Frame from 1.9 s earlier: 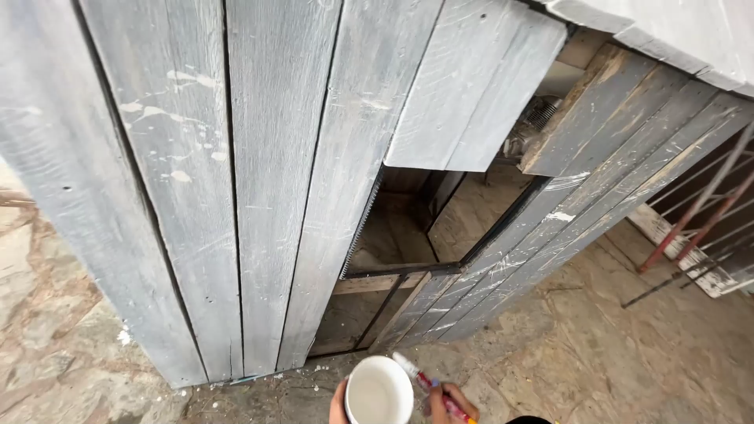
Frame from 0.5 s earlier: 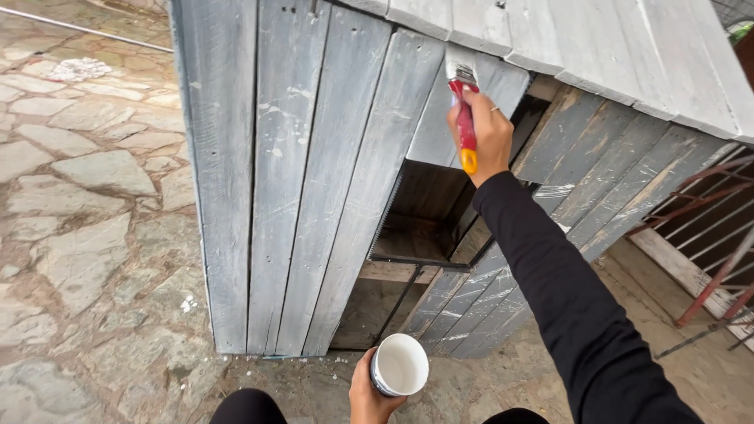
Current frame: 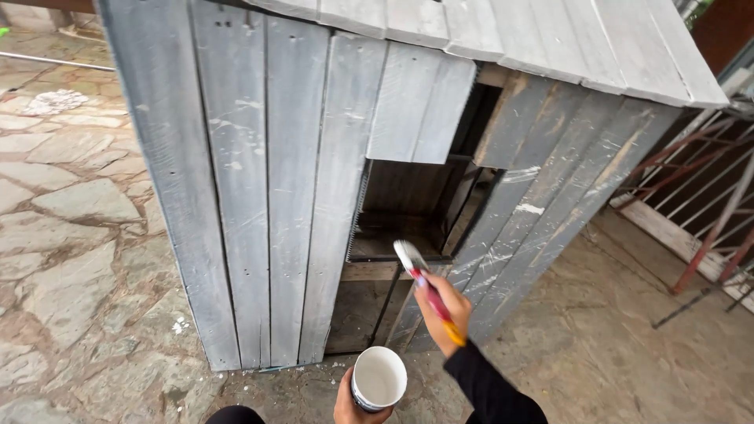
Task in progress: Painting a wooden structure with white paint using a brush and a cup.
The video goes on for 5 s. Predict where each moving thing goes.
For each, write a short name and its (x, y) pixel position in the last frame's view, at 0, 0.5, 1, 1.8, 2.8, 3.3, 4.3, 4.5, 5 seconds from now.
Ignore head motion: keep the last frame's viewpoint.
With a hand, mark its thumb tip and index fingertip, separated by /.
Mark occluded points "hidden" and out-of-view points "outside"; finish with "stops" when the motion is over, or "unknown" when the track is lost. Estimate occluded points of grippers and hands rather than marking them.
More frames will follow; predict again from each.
white paint cup with dark label: (378, 379) (406, 396) (409, 372) (417, 382) (414, 380) (428, 389) (421, 388) (418, 389) (333, 402)
red paintbrush with yellow tip: (428, 291) (531, 380) (559, 388) (554, 394) (562, 391) (508, 387) (471, 379) (453, 379) (365, 357)
left hand: (394, 402)/(355, 366) outside/(386, 385) (432, 399)/(390, 359) (439, 414)/(395, 368) (432, 412)/(387, 364) (433, 413)/(393, 363) (431, 413)/(388, 364) (428, 414)/(387, 366) outside/(286, 398)
right hand: (419, 286)/(421, 280) (536, 360)/(536, 381) (573, 374)/(566, 391) (569, 380)/(562, 396) (572, 375)/(571, 391) (480, 380)/(494, 390) (446, 375)/(459, 379) (431, 381)/(443, 383) (342, 372)/(356, 361)

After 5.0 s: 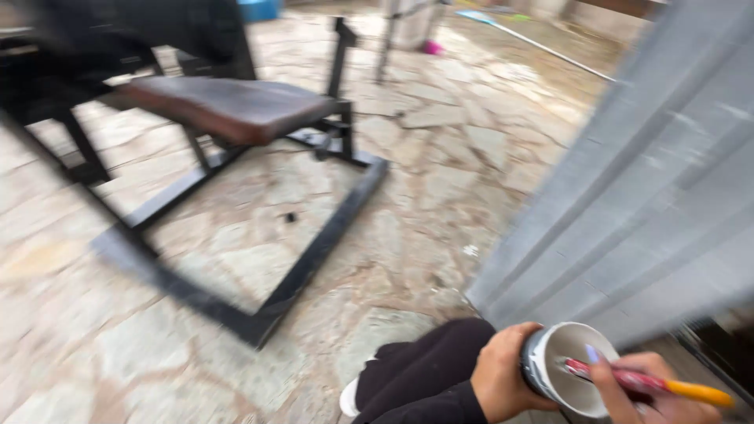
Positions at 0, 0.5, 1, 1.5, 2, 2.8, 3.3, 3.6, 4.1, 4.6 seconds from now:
white paint cup with dark label: (571, 369) (439, 297) (483, 311) (624, 421) outside outside outside outside outside outside
red paintbrush with yellow tip: (630, 379) (501, 282) (539, 301) outside outside outside outside outside outside outside
left hand: (562, 406)/(541, 328) (444, 328)/(406, 275) (480, 346)/(454, 283) outside/(598, 359) outside outside outside/(697, 409) outside/(681, 405) outside/(669, 400) outside/(665, 396)
right hand: (599, 362)/(615, 373) (470, 279)/(483, 285) (507, 291)/(520, 305) outside outside outside outside outside outside outside

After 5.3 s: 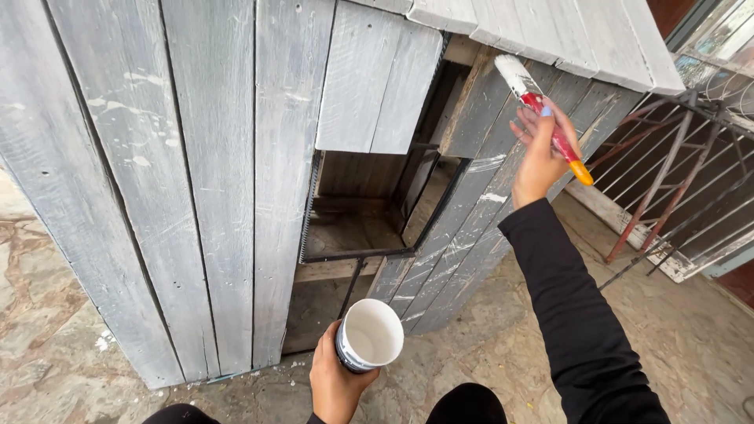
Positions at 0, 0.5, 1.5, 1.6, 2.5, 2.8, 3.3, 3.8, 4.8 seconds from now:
red paintbrush with yellow tip: (541, 114) (532, 112) (532, 124) (539, 106) (528, 109) (528, 106) (511, 156) (512, 151) (518, 137)
right hand: (547, 112)/(545, 99) (540, 112)/(539, 102) (541, 119)/(535, 109) (545, 100)/(543, 88) (536, 100)/(525, 93) (532, 99)/(530, 89) (510, 147)/(501, 145) (515, 145)/(509, 139) (513, 127)/(503, 130)

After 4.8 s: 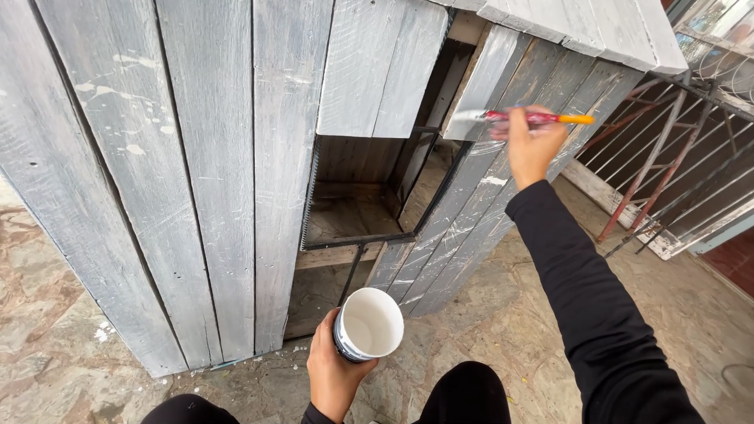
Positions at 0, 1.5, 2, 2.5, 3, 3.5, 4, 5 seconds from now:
red paintbrush with yellow tip: (518, 117) (556, 107) (511, 157) (572, 66) (509, 168) (547, 111) (573, 82) (551, 73)
right hand: (514, 106)/(504, 109) (562, 99)/(548, 96) (512, 154)/(505, 157) (579, 54)/(566, 54) (510, 163)/(504, 162) (547, 99)/(537, 105) (578, 72)/(574, 71) (555, 60)/(553, 51)

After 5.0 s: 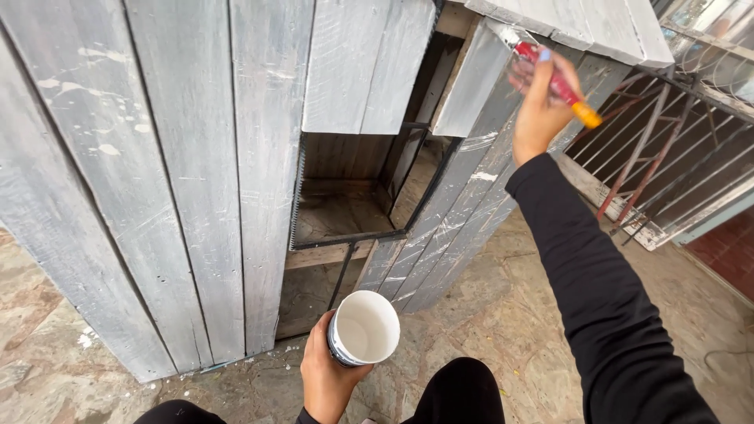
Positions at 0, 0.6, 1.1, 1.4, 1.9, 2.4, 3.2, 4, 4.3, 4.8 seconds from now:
white paint cup with dark label: (363, 329) (361, 326) (360, 327) (358, 326) (360, 327) (358, 328) (362, 329) (378, 331) (381, 331) (375, 329)
red paintbrush with yellow tip: (541, 69) (471, 183) (519, 94) (480, 175) (522, 120) (570, 73) (478, 270) (417, 319) (403, 314) (386, 282)
right hand: (545, 57)/(543, 47) (470, 178)/(467, 174) (521, 88)/(521, 77) (481, 169)/(473, 167) (527, 116)/(523, 108) (580, 64)/(574, 59) (479, 260)/(466, 260) (403, 326)/(400, 326) (383, 328)/(401, 319) (353, 278)/(385, 293)

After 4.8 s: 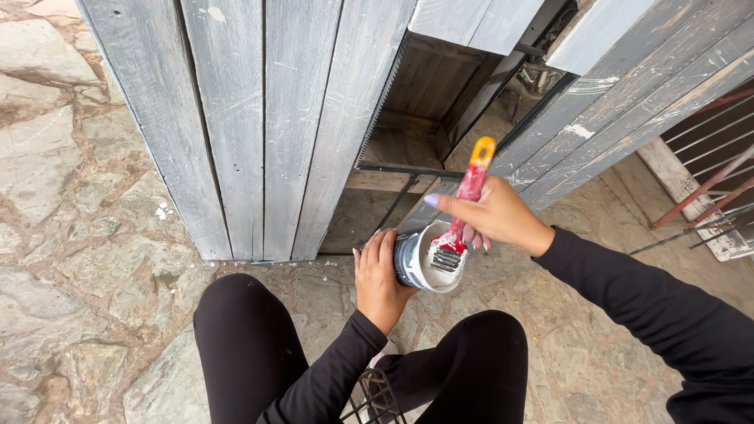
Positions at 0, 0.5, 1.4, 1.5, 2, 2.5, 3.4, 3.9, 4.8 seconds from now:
white paint cup with dark label: (430, 257) (424, 252) (421, 253) (421, 253) (416, 247) (400, 252) (393, 251) stops
red paintbrush with yellow tip: (463, 210) (486, 217) (471, 227) (472, 228) (495, 231) (678, 155) (737, 28) (732, 41) outside
left hand: (419, 288)/(395, 231) (420, 281)/(389, 227) (418, 281)/(385, 227) (417, 281)/(384, 229) (416, 278)/(385, 231) (406, 281)/(374, 235) stops
right hand: (431, 198)/(458, 221) (461, 202)/(473, 230) (460, 204)/(468, 230) (462, 205)/(470, 231) (505, 203)/(502, 230) (704, 156)/(686, 153) (743, 28)/(753, 13) (742, 38)/(742, 23) outside

